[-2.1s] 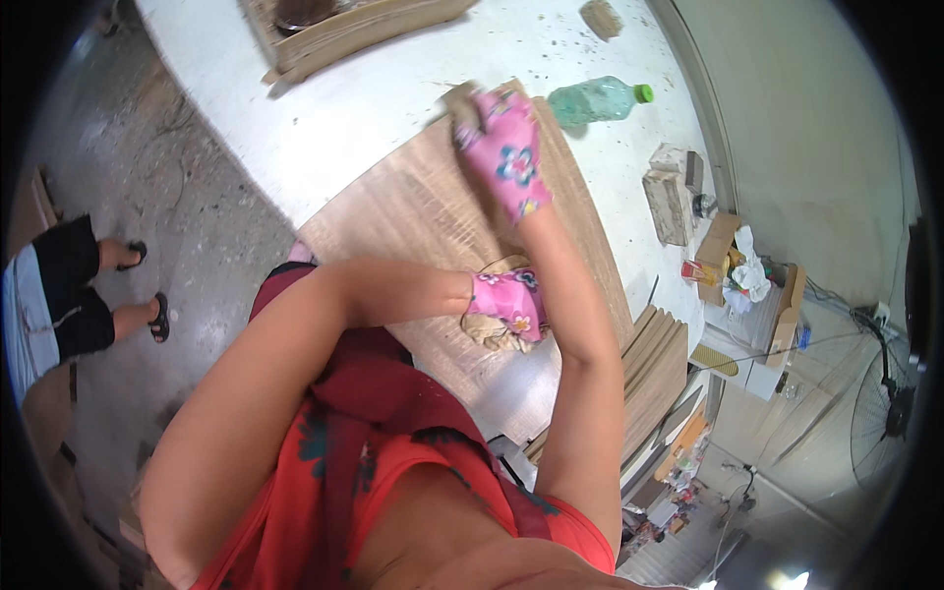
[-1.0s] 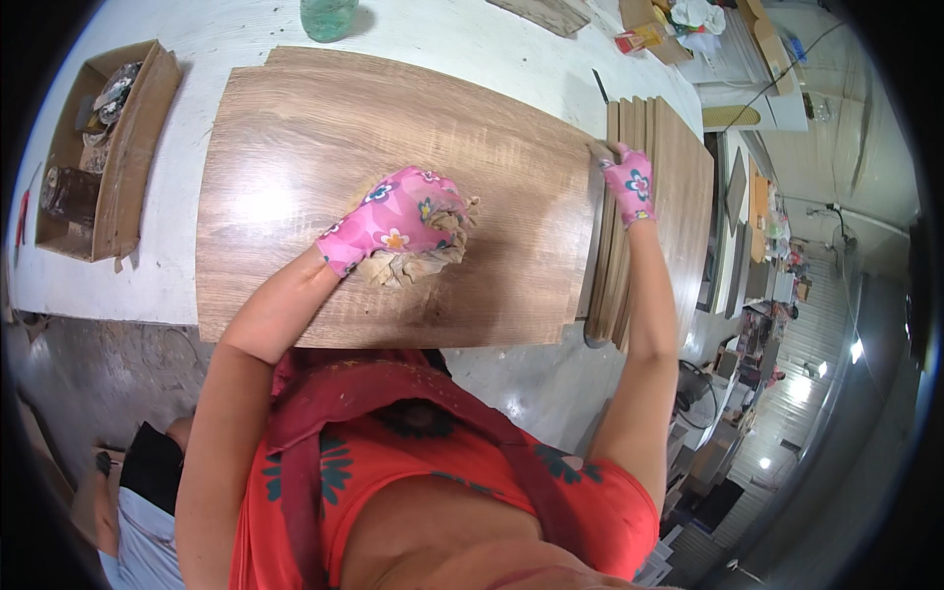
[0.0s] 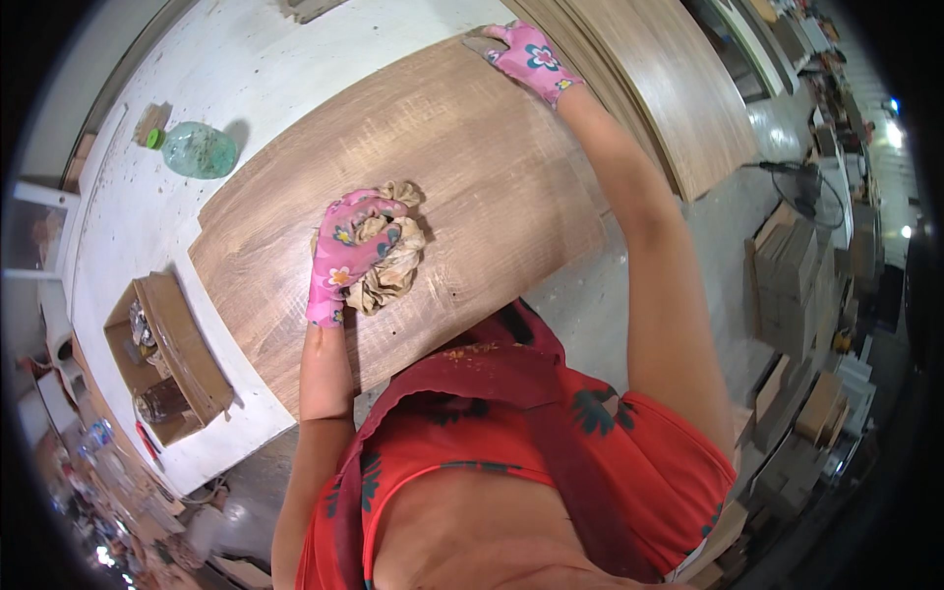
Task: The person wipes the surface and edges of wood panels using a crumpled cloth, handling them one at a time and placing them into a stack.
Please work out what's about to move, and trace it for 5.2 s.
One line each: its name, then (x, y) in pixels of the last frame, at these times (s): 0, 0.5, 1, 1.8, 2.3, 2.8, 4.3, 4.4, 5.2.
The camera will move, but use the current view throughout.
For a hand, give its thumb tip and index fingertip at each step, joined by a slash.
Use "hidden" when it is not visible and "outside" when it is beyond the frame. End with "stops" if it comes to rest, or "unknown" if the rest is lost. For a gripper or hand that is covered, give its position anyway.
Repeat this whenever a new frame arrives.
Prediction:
crumpled beige cloth: (383, 254) (384, 251) (386, 252) (386, 252) (376, 244) (388, 236) (288, 280) (280, 288) (397, 358)
small brown sanding block: (482, 44) (596, 212) (574, 173) (617, 254) (501, 303) (607, 228) (398, 362) (475, 315) (581, 185)
left hand: (393, 231)/(396, 211) (390, 224)/(390, 196) (388, 223)/(391, 202) (386, 220)/(388, 200) (374, 206)/(378, 187) (388, 203)/(384, 182) (268, 248)/(260, 231) (254, 266)/(238, 248) (405, 373)/(425, 323)
right hand: (488, 54)/(485, 32) (599, 231)/(597, 200) (580, 192)/(580, 160) (624, 269)/(617, 239) (500, 325)/(510, 298) (607, 250)/(620, 225) (409, 379)/(396, 363) (491, 326)/(488, 302) (587, 204)/(584, 173)

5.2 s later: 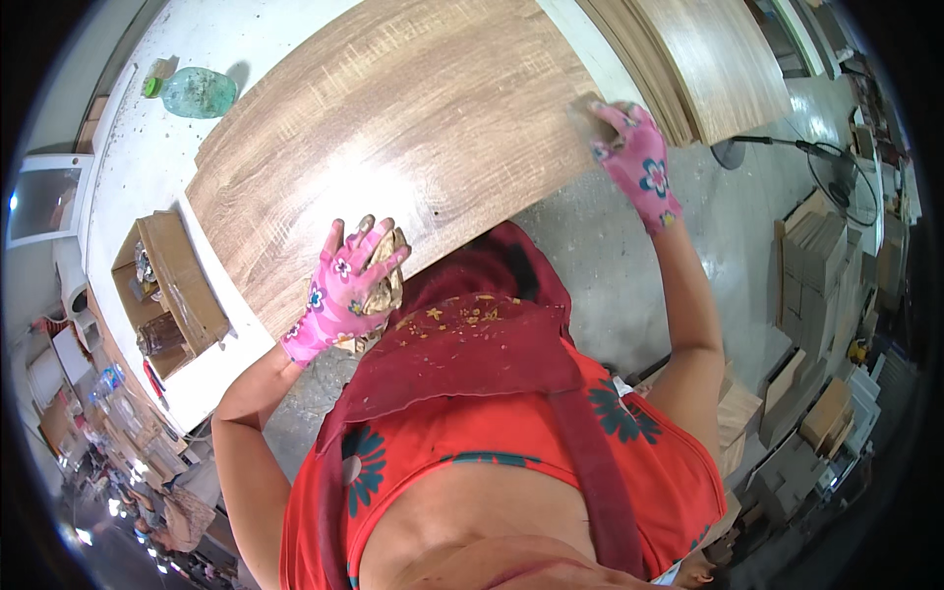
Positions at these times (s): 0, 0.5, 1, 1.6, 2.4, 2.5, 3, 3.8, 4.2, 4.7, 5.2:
crumpled beige cloth: (376, 288) (371, 281) (356, 70) (530, 98) outside outside (297, 95) (284, 304) (279, 294) (370, 273) (551, 189)
small brown sanding block: (588, 117) outside (433, 196) (438, 208) (443, 198) (448, 198) (458, 181) (469, 179) (463, 159) (586, 67) (599, 61)
wood-grain panel: (391, 147) (389, 135) (396, 145) (427, 133) (376, 149) (376, 167) (391, 156) (379, 158) (366, 164) (373, 148) (387, 141)
left hand: (386, 304)/(407, 251) (381, 304)/(396, 252) (349, 32)/(346, 15) (560, 78)/(568, 71) outside outside (271, 75)/(262, 55) (257, 308)/(231, 298) (265, 301)/(233, 287) (360, 245)/(349, 223) (570, 170)/(580, 126)
right hand: (595, 138)/(592, 103) outside (453, 232)/(437, 191) (452, 239)/(436, 196) (468, 230)/(444, 187) (469, 221)/(452, 178) (473, 208)/(469, 166) (480, 205)/(476, 155) (472, 169)/(467, 133) (591, 64)/(588, 46) (624, 68)/(603, 53)

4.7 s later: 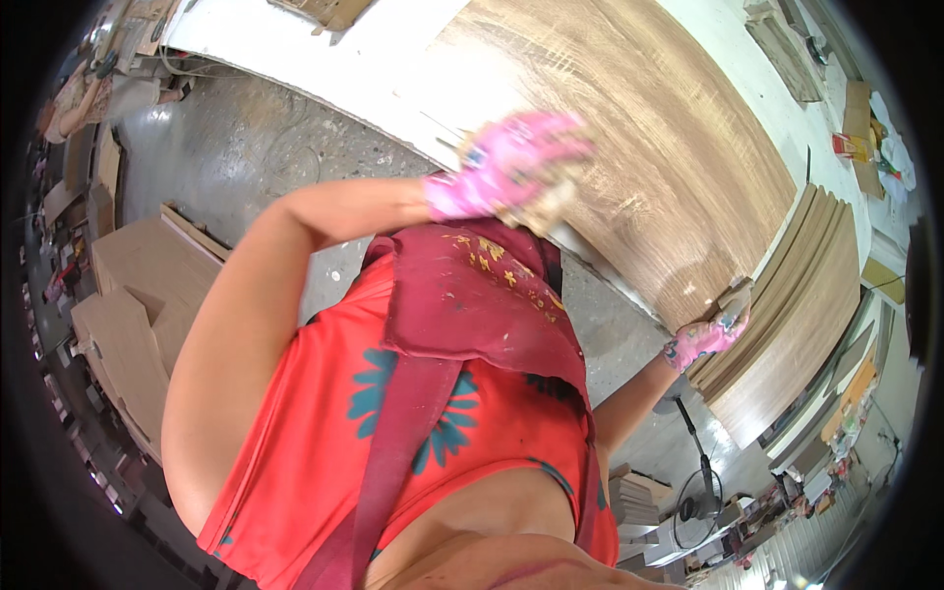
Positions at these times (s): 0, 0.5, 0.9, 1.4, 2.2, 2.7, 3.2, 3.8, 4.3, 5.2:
crumpled beige cloth: (540, 195) (650, 315) (662, 366) (480, 32) (392, 35) (744, 179) (757, 340) (783, 330) (725, 207) (697, 216)
small brown sanding block: (733, 299) (738, 306) (721, 395) (731, 285) (657, 341) (661, 466) (659, 468) (714, 435) (788, 360) outside
wood-grain panel: (612, 133) (608, 135) (602, 118) (641, 133) (591, 177) (733, 320) (752, 358) (800, 335) (825, 311) (825, 311)
wood-grain panel: hidden hidden hidden hidden (615, 128) (615, 128) (615, 128) (615, 128) (615, 128) (600, 151)
left hand: (564, 175)/(589, 161) (666, 322)/(706, 322) (689, 375)/(713, 371) outside outside (785, 137)/(787, 135) (770, 338)/(787, 344) (798, 340)/(809, 334) (741, 187)/(754, 161) (689, 192)/(714, 172)
right hand: (739, 305)/(747, 295) (740, 327)/(743, 306) (708, 379)/(723, 386) (727, 293)/(743, 293) (658, 345)/(676, 340) (656, 479)/(662, 468) (658, 471)/(662, 462) (712, 417)/(707, 429) (773, 361)/(788, 380) (516, 3)/outside

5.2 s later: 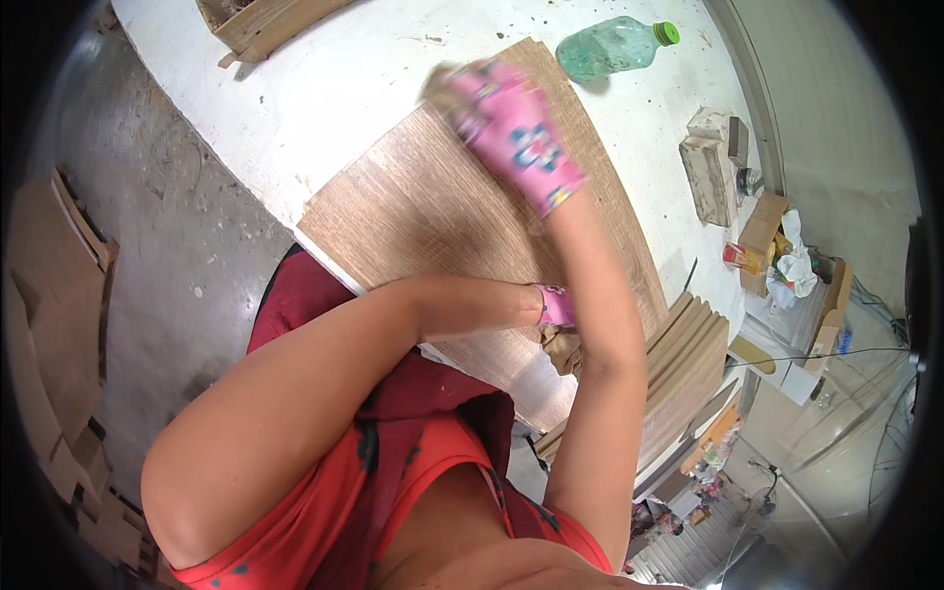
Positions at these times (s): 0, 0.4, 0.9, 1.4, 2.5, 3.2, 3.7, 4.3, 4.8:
crumpled beige cloth: (561, 347) (539, 347) (560, 340) (561, 338) (558, 307) (558, 286) (557, 294) (508, 193) (512, 167)
small brown sanding block: (444, 88) (545, 64) (652, 298) (656, 323) (529, 429) (535, 427) (409, 330) (362, 260) (410, 314)
wood-grain panel: (479, 236) (478, 217) (494, 241) (501, 254) (509, 264) (513, 258) (489, 248) (483, 260) (489, 256)
left hand: (559, 324)/(589, 308) (579, 340)/(608, 334) (578, 334)/(606, 338) (580, 328)/(604, 331) (595, 305)/(613, 302) (594, 280)/(612, 271) (587, 271)/(611, 258) (556, 151)/(587, 131) (530, 129)/(564, 104)
right hand: (451, 102)/(450, 81) (544, 79)/(554, 58) (652, 304)/(658, 291) (654, 330)/(664, 323) (510, 422)/(536, 432) (521, 423)/(539, 431) (395, 345)/(426, 343) (347, 282)/(352, 260) (395, 335)/(411, 315)

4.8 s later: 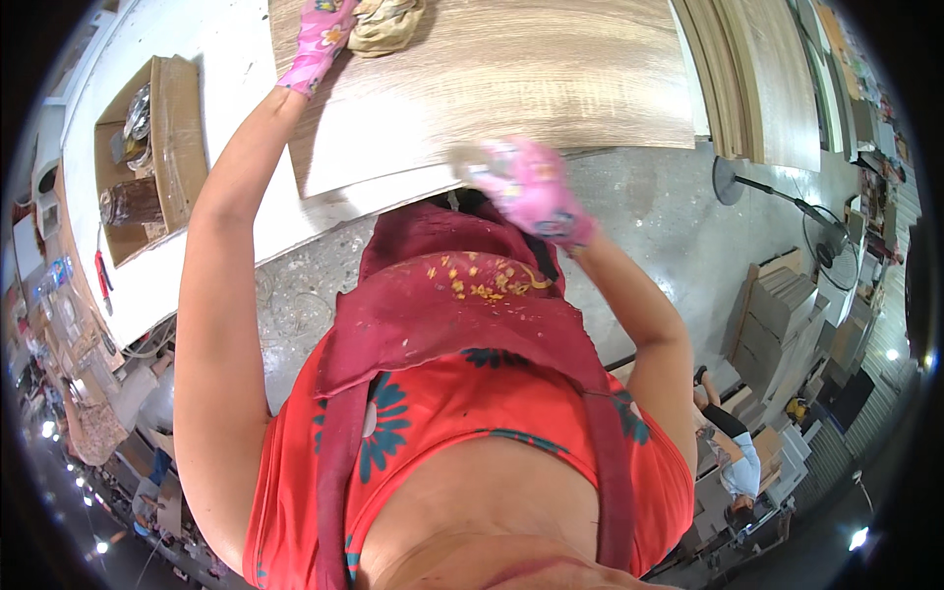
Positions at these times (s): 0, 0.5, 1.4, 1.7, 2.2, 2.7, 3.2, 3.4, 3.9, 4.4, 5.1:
crumpled beige cloth: (386, 24) (362, 62) (641, 132) (643, 131) (660, 132) outside outside outside (272, 114) (203, 115) (189, 173)
small brown sanding block: (469, 162) (718, 132) (701, 89) (736, 159) (656, 112) (534, 67) (565, 49) (569, 48) (673, 29) outside (806, 78)
wood-grain panel: (479, 71) (496, 51) (485, 48) (517, 41) (510, 29) (514, 32) (474, 54) (481, 50) (459, 66) (389, 51) (445, 62)
left hand: (351, 3)/outside (334, 36)/(338, 13) (655, 139)/(682, 113) (677, 133)/(689, 123) (691, 127)/(705, 121) outside outside outside (251, 87)/(248, 76) (164, 105)/(178, 91) (163, 197)/(173, 144)
right hand: (482, 187)/(471, 162) (718, 142)/(730, 120) (705, 104)/(701, 88) (727, 179)/(736, 163) (535, 104)/(524, 64) (552, 99)/(538, 55) (576, 67)/(574, 40) (582, 66)/(579, 38) (675, 29)/(680, 20) outside (812, 104)/(805, 63)

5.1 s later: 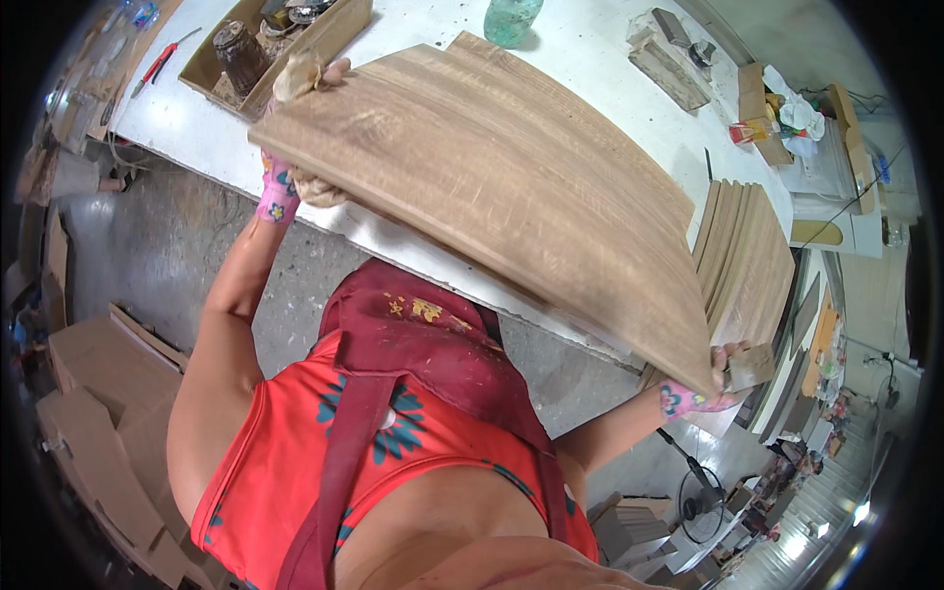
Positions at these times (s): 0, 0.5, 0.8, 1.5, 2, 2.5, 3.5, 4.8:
crumpled beige cloth: (307, 96) (272, 170) (510, 205) (526, 229) (527, 216) (539, 216) (534, 198) (528, 201)
small brown sanding block: (748, 366) (683, 371) (583, 201) (393, 89) (483, 50) (653, 168) (661, 264) (688, 203)
wood-grain panel: (509, 199) (501, 194) (501, 194) (490, 207) (498, 203) stops
left hand: (278, 90)/(319, 64) (238, 133)/(241, 117) (537, 181)/(552, 175) (480, 235)/(497, 233) (481, 225)/(494, 229) (572, 199)/(573, 184) (565, 184)/(559, 178) (554, 185)/(552, 175)
right hand: (738, 386)/(756, 355) (684, 380)/(697, 367) (577, 212)/(603, 178) (412, 89)/(398, 81) (487, 57)/(491, 44) (655, 176)/(657, 161) (662, 273)/(670, 258) (685, 208)/(692, 198)

